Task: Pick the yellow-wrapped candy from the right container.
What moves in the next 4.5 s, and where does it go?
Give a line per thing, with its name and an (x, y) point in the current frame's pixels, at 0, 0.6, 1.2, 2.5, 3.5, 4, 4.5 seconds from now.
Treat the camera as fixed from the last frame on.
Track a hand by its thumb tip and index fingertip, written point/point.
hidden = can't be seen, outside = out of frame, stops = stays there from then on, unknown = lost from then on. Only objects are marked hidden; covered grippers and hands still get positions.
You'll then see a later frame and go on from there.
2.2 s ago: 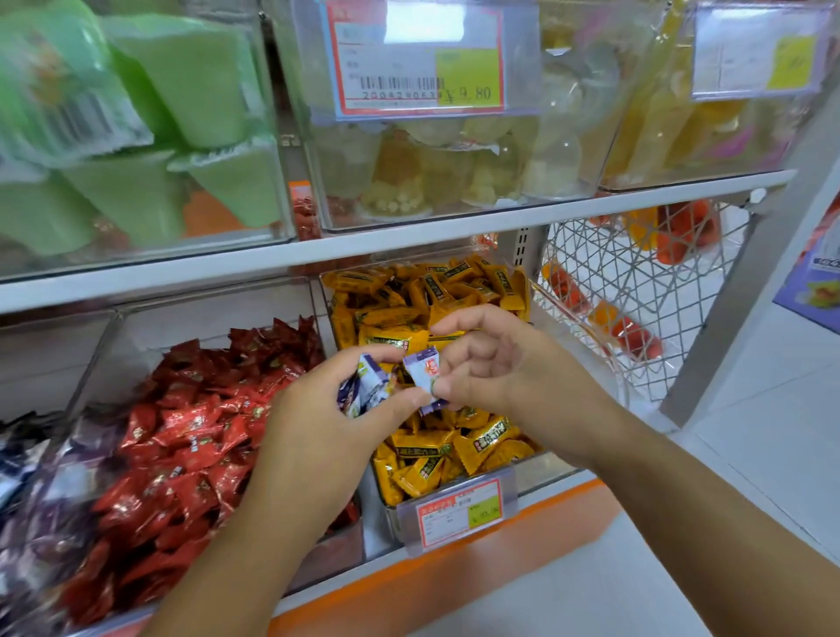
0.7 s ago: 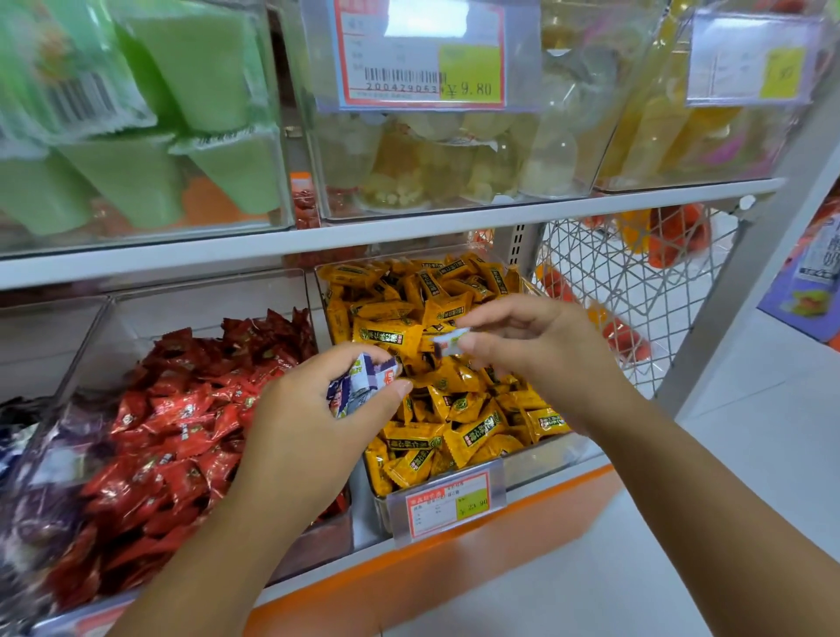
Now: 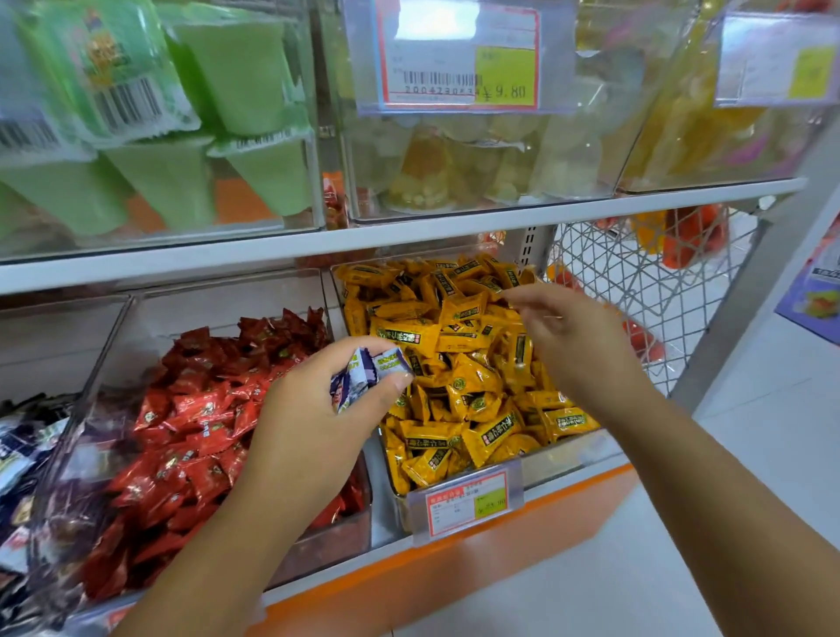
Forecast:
bunch of purple-and-white candies: (365, 374) (370, 378) (376, 376) (381, 372) (339, 376) (271, 388) (227, 400)
purple-and-white candy: (390, 363) (396, 365) (401, 363) (407, 361) (367, 362) (301, 371) (258, 384)
red-wrapped candy: hidden hidden hidden (524, 318) (462, 350) (410, 335) hidden
left hand: (404, 372)/(408, 358) (408, 378)/(411, 359) (418, 383)/(422, 363) (422, 382)/(424, 351) (380, 375)/(382, 359) (315, 383)/(317, 369) (272, 394)/(272, 378)
right hand: (523, 303)/(498, 287) (498, 337)/(499, 312) (562, 314)/(525, 282) (518, 315)/(510, 314) (444, 350)/(413, 334) (395, 338)/(386, 319) (409, 291)/(387, 278)

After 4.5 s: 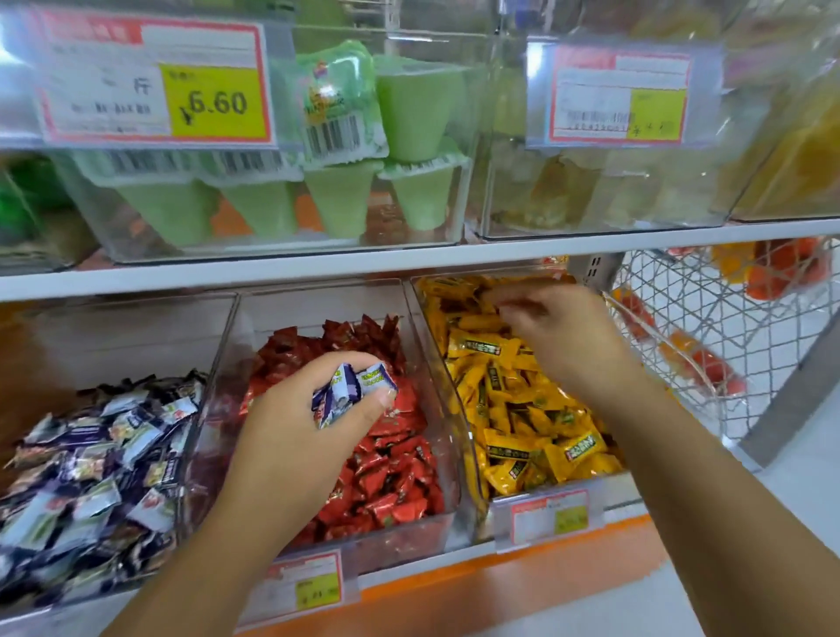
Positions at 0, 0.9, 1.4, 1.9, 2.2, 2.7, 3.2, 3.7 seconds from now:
bunch of purple-and-white candies: (348, 391) (475, 366) (470, 370) (432, 363) (323, 362) (75, 387) hidden hidden
purple-and-white candy: (374, 380) (497, 358) (493, 362) (452, 357) (345, 353) hidden hidden hidden
red-wrapped candy: hidden (605, 343) (634, 326) (500, 375) (415, 355) (363, 390) hidden hidden
left hand: (385, 390)/(388, 375) (514, 376)/(511, 346) (508, 377)/(512, 364) (474, 368)/(467, 350) (367, 361)/(356, 341) (135, 379)/(113, 378) (344, 373)/(342, 337) (501, 381)/(508, 354)
right hand: (501, 305)/(479, 291) (614, 351)/(572, 313) (611, 345)/(597, 321) (482, 402)/(466, 358) (398, 361)/(378, 327) (342, 392)/(328, 363) (443, 362)/(418, 340) (618, 312)/(591, 302)

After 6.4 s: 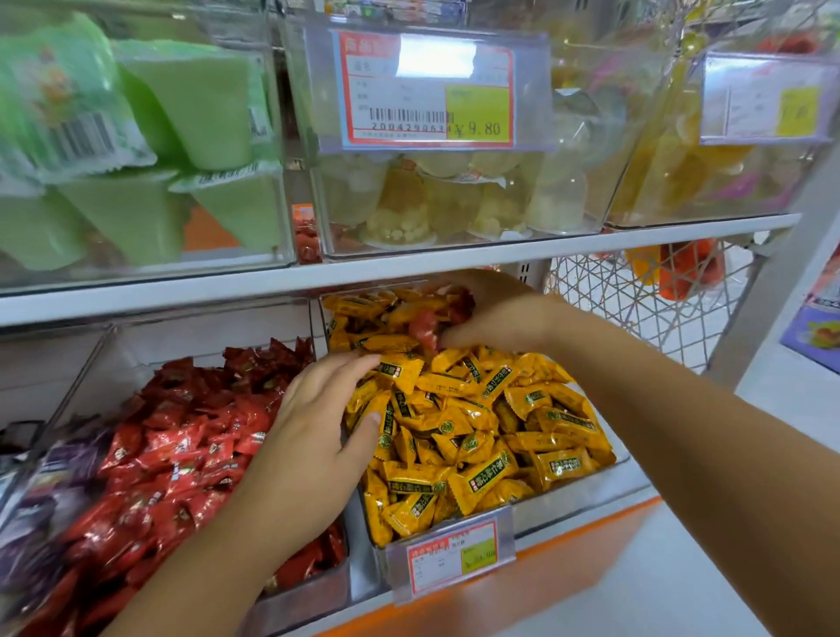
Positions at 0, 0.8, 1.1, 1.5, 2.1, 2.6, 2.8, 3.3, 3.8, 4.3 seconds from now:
bunch of red-wrapped candies: (453, 306) (501, 329) (512, 326) (511, 317) (523, 314) (524, 328) (527, 328) (540, 328) (539, 331) (453, 340)
red-wrapped candy: (424, 330) (432, 353) (433, 352) (429, 351) hidden hidden hidden hidden hidden hidden
left hand: (379, 408)/(388, 348) (418, 366)/(412, 314) (438, 339)/(433, 300) (436, 344)/(433, 339) (445, 316)/(441, 298) (453, 344)/(466, 321) (462, 331)/(451, 321) (460, 324)/(454, 307) (472, 316)/(470, 314) (425, 324)/(436, 314)
right hand: (434, 340)/(421, 278) (492, 337)/(480, 306) (503, 327)/(492, 297) (508, 311)/(486, 287) (516, 310)/(506, 300) (516, 323)/(507, 317) (516, 323)/(511, 317) (532, 322)/(522, 317) (531, 325)/(524, 318) (445, 340)/(439, 330)

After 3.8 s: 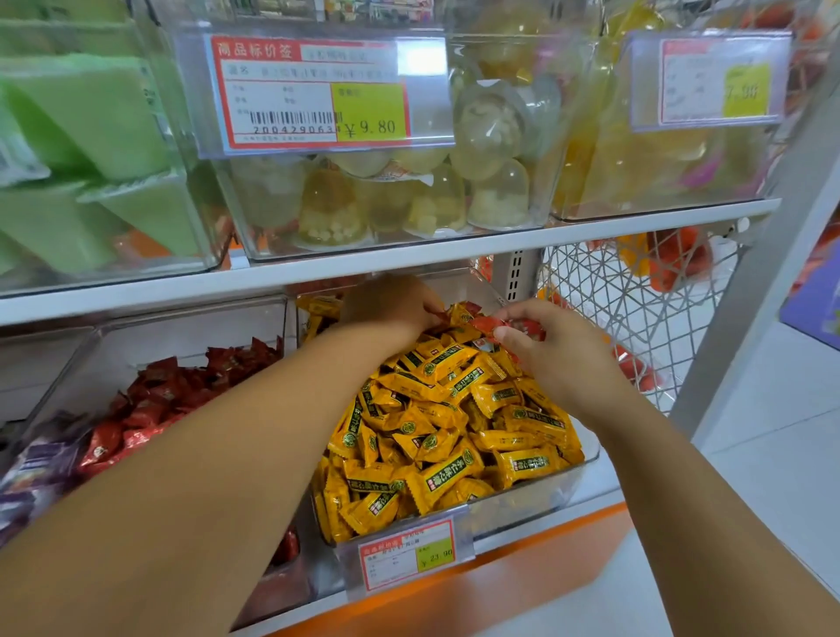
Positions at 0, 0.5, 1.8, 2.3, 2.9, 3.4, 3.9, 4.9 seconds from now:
bunch of red-wrapped candies: (505, 327) (409, 338) hidden hidden hidden hidden hidden hidden
small bunch of purple-and-white candies: hidden hidden (277, 351) (311, 353) (315, 357) (324, 368) (326, 357) (324, 355)
purple-and-white candy: hidden hidden hidden hidden (489, 314) (368, 352) (342, 349) hidden
left hand: (446, 313)/(446, 311) (384, 323)/(397, 312) (298, 340)/(309, 315) (329, 338)/(333, 301) (334, 342)/(354, 339) (370, 362)/(371, 368) (348, 344)/(356, 346) (359, 345)/(353, 347)
right hand: (498, 321)/(490, 314) (402, 339)/(395, 329) (473, 360)/(445, 335) (481, 343)/(481, 347) (478, 322)/(484, 319) (416, 316)/(397, 306) (471, 318)/(446, 298) (481, 315)/(456, 316)

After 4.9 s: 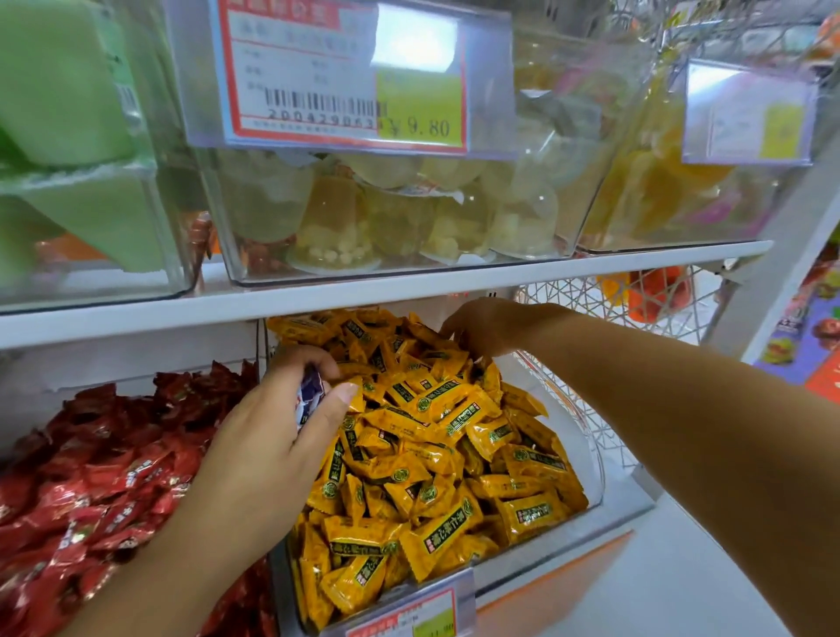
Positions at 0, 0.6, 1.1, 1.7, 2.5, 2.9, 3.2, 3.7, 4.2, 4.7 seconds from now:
small bunch of purple-and-white candies: (311, 393) (306, 393) (245, 425) (255, 415) (201, 453) (26, 483) (95, 476) (230, 435) (232, 443) (159, 525)
red-wrapped candy: hidden (493, 304) (480, 301) (448, 329) (458, 308) (210, 367) hidden hidden hidden hidden
red-wrapped candy: hidden hidden hidden hidden hidden hidden hidden hidden (429, 333) (166, 359)
left hand: (354, 382)/(345, 383) (345, 377)/(341, 385) (288, 401)/(297, 401) (291, 393)/(299, 398) (248, 433)/(259, 439) (84, 459)/(100, 464) (141, 459)/(164, 445) (288, 420)/(283, 404) (294, 429)/(290, 406) (255, 513)/(257, 509)
right hand: (468, 341)/(440, 341) (468, 321)/(451, 305) (478, 305)/(458, 304) (446, 346)/(431, 344) (456, 312)/(444, 320) (179, 381)/(183, 354) (380, 311)/(383, 315) (411, 354)/(411, 340) (427, 335)/(429, 328) (231, 353)/(226, 334)

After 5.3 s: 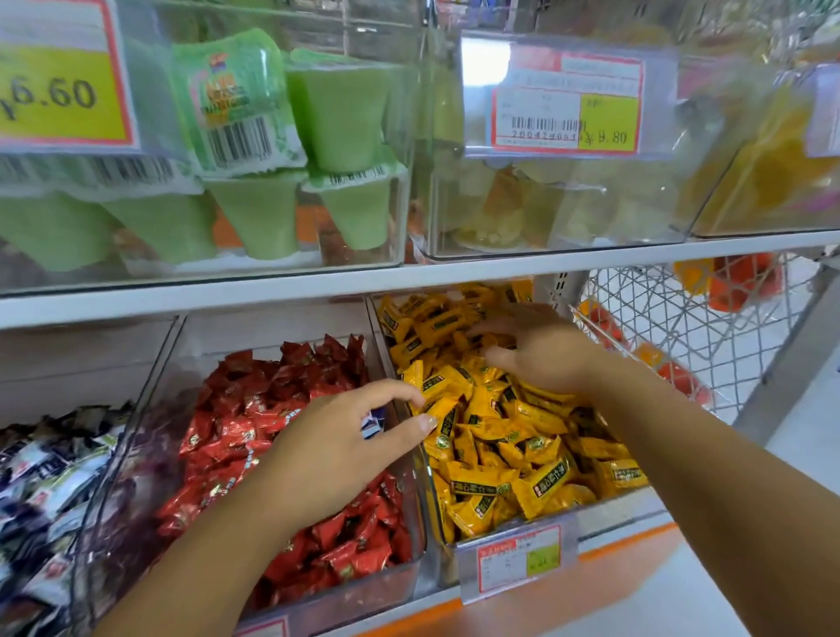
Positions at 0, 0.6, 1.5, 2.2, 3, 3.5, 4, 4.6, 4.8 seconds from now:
small bunch of purple-and-white candies: (371, 426) (364, 432) (359, 437) (347, 426) (261, 413) (224, 405) (297, 399) (301, 391) (309, 390)
red-wrapped candy: hidden hidden hidden (437, 313) (330, 352) hidden hidden hidden hidden
purple-and-white candy: hidden hidden hidden (433, 351) (322, 398) (242, 391) (310, 387) (314, 379) (321, 379)
left hand: (434, 418)/(435, 395) (432, 435)/(436, 388) (426, 446)/(434, 384) (409, 424)/(407, 417) (331, 418)/(321, 382) (254, 385)/(255, 412) (327, 379)/(314, 402) (328, 376)/(324, 397) (333, 379)/(337, 394)
right hand: (476, 350)/(460, 328) (419, 358)/(381, 325) (391, 355)/(379, 341) (412, 330)/(401, 312) (307, 367)/(296, 364) (302, 370)/(295, 318) (408, 375)/(378, 348) (395, 360)/(387, 357) (408, 329)/(405, 322)

